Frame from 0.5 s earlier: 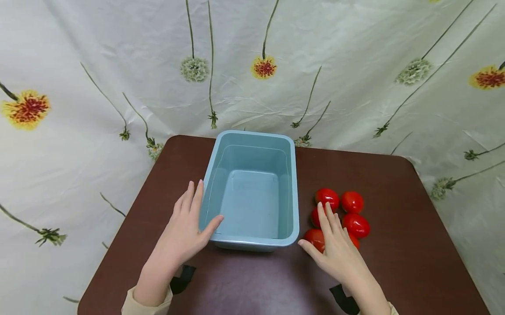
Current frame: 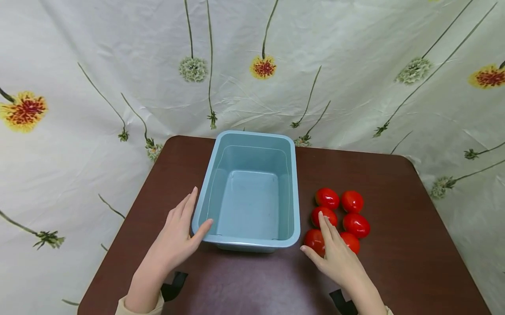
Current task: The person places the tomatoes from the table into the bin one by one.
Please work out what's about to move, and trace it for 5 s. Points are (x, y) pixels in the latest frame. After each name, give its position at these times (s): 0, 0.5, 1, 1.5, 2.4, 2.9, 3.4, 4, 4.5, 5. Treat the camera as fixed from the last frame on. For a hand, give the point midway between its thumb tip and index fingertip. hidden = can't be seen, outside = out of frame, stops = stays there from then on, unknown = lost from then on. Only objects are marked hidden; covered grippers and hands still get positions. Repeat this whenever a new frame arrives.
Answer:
red and yellow tomato: (316, 242) (316, 242) (315, 241) (312, 240) (318, 207) (323, 185) (290, 178) (276, 192) (264, 226) (264, 226)
right hand: (300, 229) (301, 237) (300, 242) (300, 242) (310, 209) (316, 185) (285, 181) (267, 197) (269, 197) (312, 182)

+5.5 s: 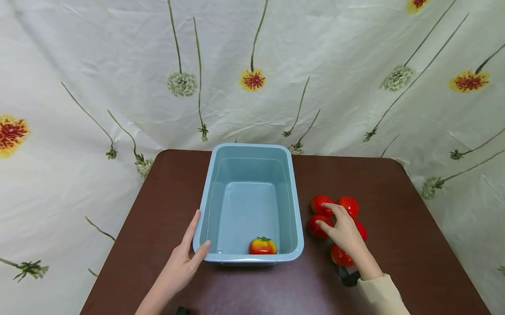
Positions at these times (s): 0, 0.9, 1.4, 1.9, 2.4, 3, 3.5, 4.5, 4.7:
red and yellow tomato: (320, 226) (320, 224) (319, 224) (317, 222) (320, 201) (300, 188) (278, 194) (256, 224) (256, 224)
right hand: (310, 212) (308, 224) (307, 225) (307, 221) (312, 200) (292, 187) (270, 193) (272, 202) (288, 198)

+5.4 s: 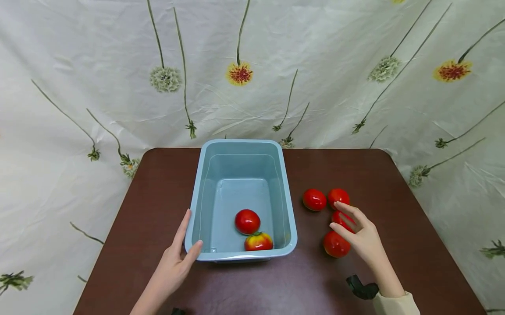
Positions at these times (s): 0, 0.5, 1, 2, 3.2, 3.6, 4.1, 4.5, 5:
red and yellow tomato: (337, 243) (337, 243) (338, 243) (329, 243) (312, 187) (293, 177) (269, 178) (266, 184) (263, 191)
right hand: (323, 212) (331, 231) (326, 238) (314, 242) (301, 184) (284, 174) (259, 176) (253, 183) (255, 183)

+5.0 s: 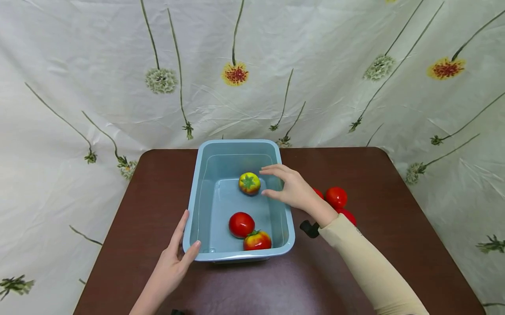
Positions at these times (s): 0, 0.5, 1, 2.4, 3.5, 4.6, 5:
red and yellow tomato: (348, 217) (348, 217) (348, 217) (344, 218) (336, 208) (288, 179) (273, 186)
right hand: (252, 183) (283, 169) (318, 178) (334, 213) (324, 206) (275, 176) (261, 185)

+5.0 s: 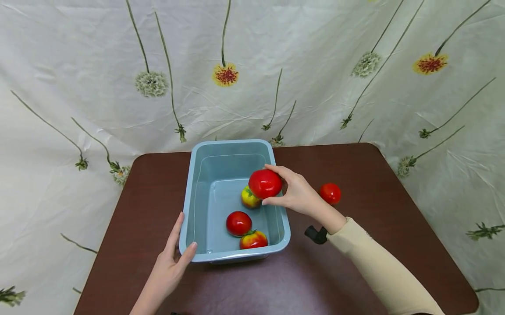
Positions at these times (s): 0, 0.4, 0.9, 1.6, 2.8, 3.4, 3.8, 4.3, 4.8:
red and yellow tomato: (265, 184) (258, 202) (248, 210) stops
right hand: (254, 183) (248, 193) (258, 185) (303, 172) (321, 180) (320, 187) (319, 189) stops

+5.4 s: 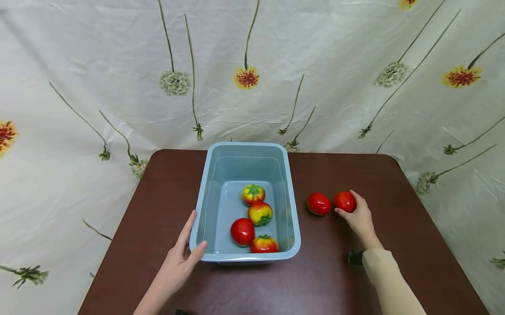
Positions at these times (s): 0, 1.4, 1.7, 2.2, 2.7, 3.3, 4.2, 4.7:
red and yellow tomato: (345, 202) (312, 170) (300, 169) (281, 171) (274, 177) (262, 200) stops
right hand: (334, 199) (300, 168) (289, 168) (270, 170) (261, 175) (261, 179) (299, 177) (303, 192)

